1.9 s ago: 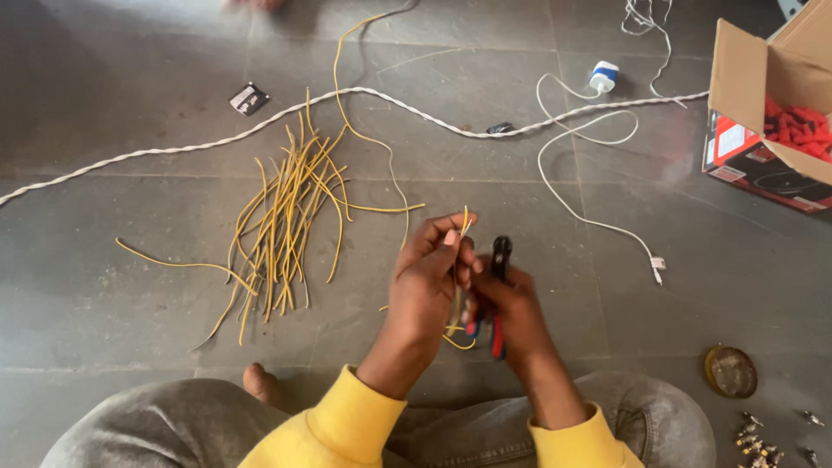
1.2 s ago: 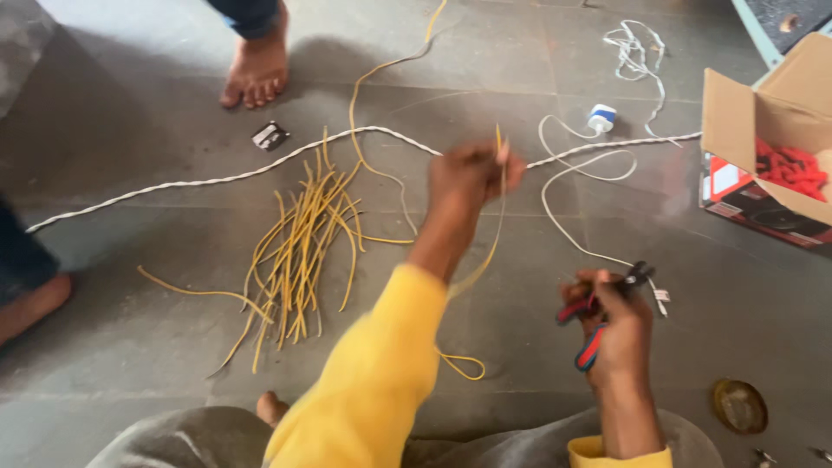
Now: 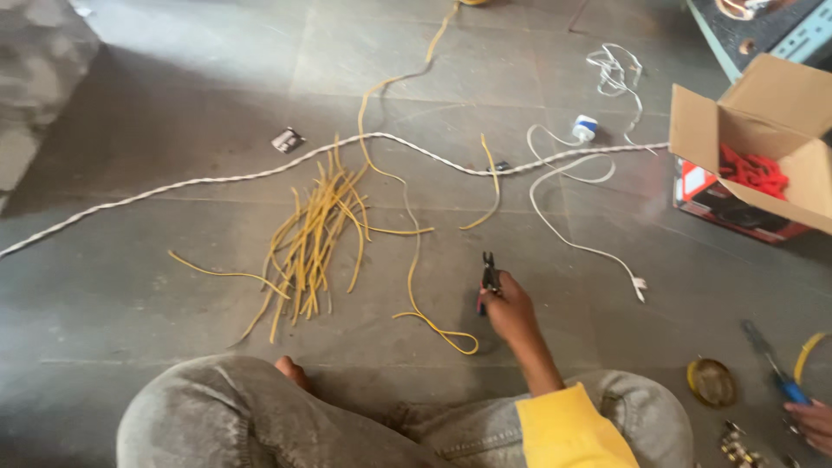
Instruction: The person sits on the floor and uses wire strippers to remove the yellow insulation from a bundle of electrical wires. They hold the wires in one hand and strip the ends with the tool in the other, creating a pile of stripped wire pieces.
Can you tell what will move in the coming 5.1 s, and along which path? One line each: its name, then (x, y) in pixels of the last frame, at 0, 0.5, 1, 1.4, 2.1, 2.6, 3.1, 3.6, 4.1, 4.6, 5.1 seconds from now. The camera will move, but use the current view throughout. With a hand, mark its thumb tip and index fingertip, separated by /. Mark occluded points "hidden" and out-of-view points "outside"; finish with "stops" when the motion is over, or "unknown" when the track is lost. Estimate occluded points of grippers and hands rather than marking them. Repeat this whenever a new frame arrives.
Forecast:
black wire stripper with red and blue handles: (489, 278) (489, 269) (473, 283) (458, 295) (458, 293) stops
short yellow wire strands: (361, 243) (359, 222) (402, 220) (412, 230) (413, 229) (417, 225) (422, 225) (419, 228) (425, 232) (426, 233) (424, 240)
left hand: (325, 114)/(315, 119) (364, 252)/(359, 249) (421, 257)/(415, 263) (429, 245)/(427, 254) (430, 243)/(428, 251) (440, 252)/(434, 254) (445, 252)/(438, 255) (441, 253)/(435, 255) (440, 254)/(437, 258) (439, 258)/(435, 260) (436, 252)/(434, 256)
right hand: (486, 290)/(489, 279) (473, 274)/(477, 282) (456, 286)/(463, 295) (443, 293)/(456, 293) (440, 292)/(454, 292) (440, 293)/(454, 290) (446, 285)/(460, 290) (445, 288)/(461, 296) (442, 286)/(459, 293) (442, 288)/(452, 285) (444, 291)/(450, 286)

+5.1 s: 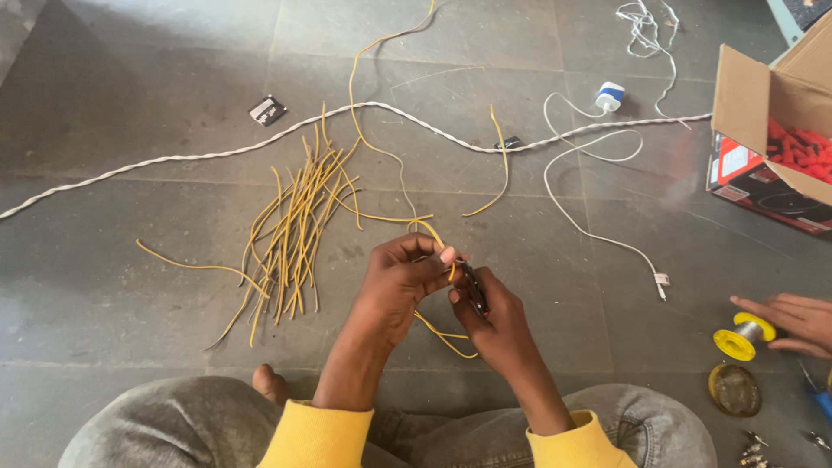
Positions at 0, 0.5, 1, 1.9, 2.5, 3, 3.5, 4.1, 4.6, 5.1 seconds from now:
black wire stripper with red and blue handles: (474, 290) (478, 272) (483, 268) (517, 261) (539, 183) (511, 190) (492, 292) (546, 247) (550, 250) (552, 251)
short yellow wire strands: (506, 166) (506, 166) (506, 166) (506, 166) (506, 166) (480, 180) (444, 314) (470, 279) (466, 284) (472, 288)
short yellow wire strands: (434, 234) (440, 222) (452, 282) (468, 263) (429, 262) (440, 255) (463, 251) (473, 274) (472, 281) (474, 289)
left hand: (447, 250)/(445, 255) (468, 266)/(436, 216) (459, 258)/(460, 236) (466, 262)/(465, 259) (442, 220)/(444, 222) (427, 203)/(432, 200) (447, 210)/(451, 208) (486, 248)/(491, 251) (491, 250)/(495, 254) (496, 255)/(501, 260)
right hand: (455, 292)/(462, 286) (460, 281)/(469, 287) (465, 274)/(479, 282) (486, 258)/(484, 264) (519, 178)/(532, 189) (492, 199)/(499, 214) (461, 305)/(465, 310) (514, 247)/(504, 242) (511, 251)/(509, 253) (514, 250)/(509, 248)

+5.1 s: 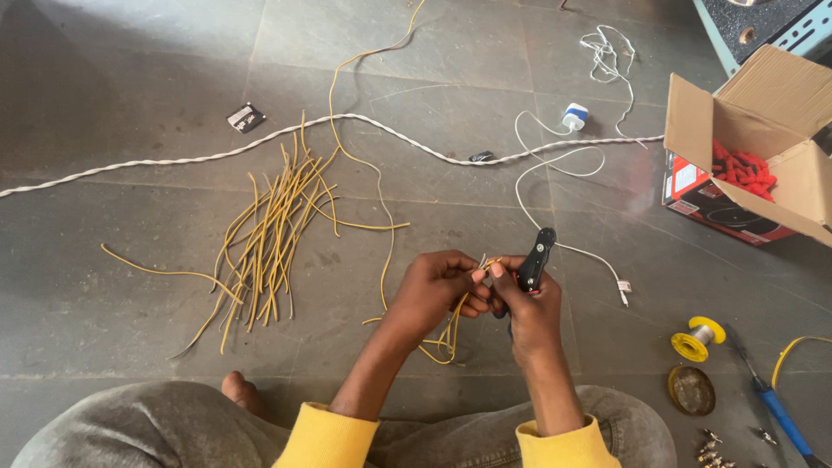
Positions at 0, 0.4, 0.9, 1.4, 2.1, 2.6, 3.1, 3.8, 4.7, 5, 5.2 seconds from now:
black wire stripper with red and blue handles: (533, 268) (533, 267) (536, 266) (534, 272) (533, 275) (534, 271) (533, 274) (504, 282) (527, 274) (513, 278) (491, 286)
short yellow wire strands: (459, 306) (466, 311) (483, 274) (486, 276) (455, 302) (458, 303) (475, 277) (448, 290) (471, 290) (462, 285) (453, 291)
short yellow wire strands: (456, 306) (463, 311) (479, 275) (480, 277) (450, 305) (453, 306) (467, 277) (443, 290) (466, 288) (457, 285) (447, 291)
right hand: (496, 267)/(491, 264) (498, 269)/(497, 267) (500, 268)/(498, 269) (504, 272)/(499, 269) (497, 274)/(491, 273) (499, 273)/(495, 270) (502, 272)/(496, 271) (491, 292)/(498, 281) (498, 275)/(496, 273) (494, 275)/(484, 274) (479, 292)/(476, 272)

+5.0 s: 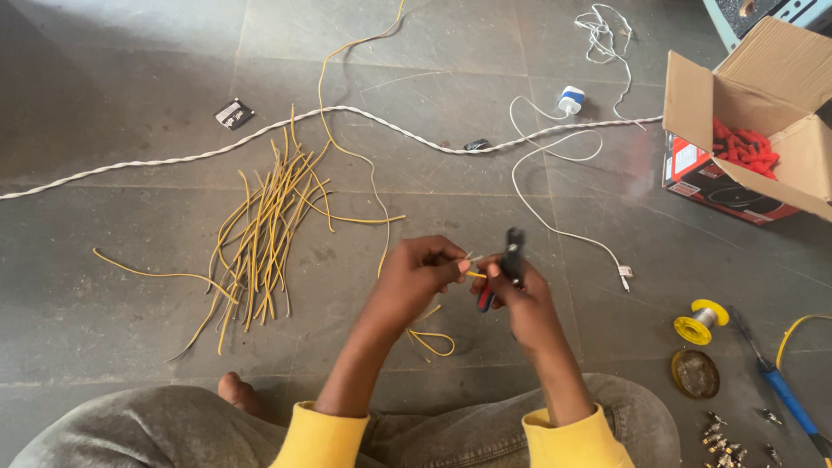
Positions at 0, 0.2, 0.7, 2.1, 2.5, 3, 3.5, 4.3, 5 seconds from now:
black wire stripper with red and blue handles: (508, 266) (486, 276) (482, 277) (485, 281) (486, 286) (496, 268) (491, 275) (515, 269) (465, 298)
short yellow wire strands: (455, 276) (445, 282) (443, 284) (432, 292) (438, 276) (432, 258) (445, 261) (490, 252) (454, 262)
short yellow wire strands: (451, 276) (441, 282) (439, 284) (429, 295) (440, 272) (434, 255) (442, 258) (434, 262) (451, 258)
left hand: (466, 265)/(467, 264) (466, 262)/(467, 263) (462, 267)/(460, 261) (463, 268)/(461, 263) (476, 275)/(452, 269) (469, 253)/(432, 258) (447, 245)/(449, 225) (442, 239)/(441, 220) (453, 243)/(459, 234)
right hand: (488, 265)/(479, 264) (474, 283)/(471, 263) (472, 287)/(468, 258) (471, 285)/(476, 277) (469, 288)/(484, 289) (478, 269)/(488, 283) (468, 277)/(461, 280) (480, 269)/(484, 272) (453, 296)/(458, 289)

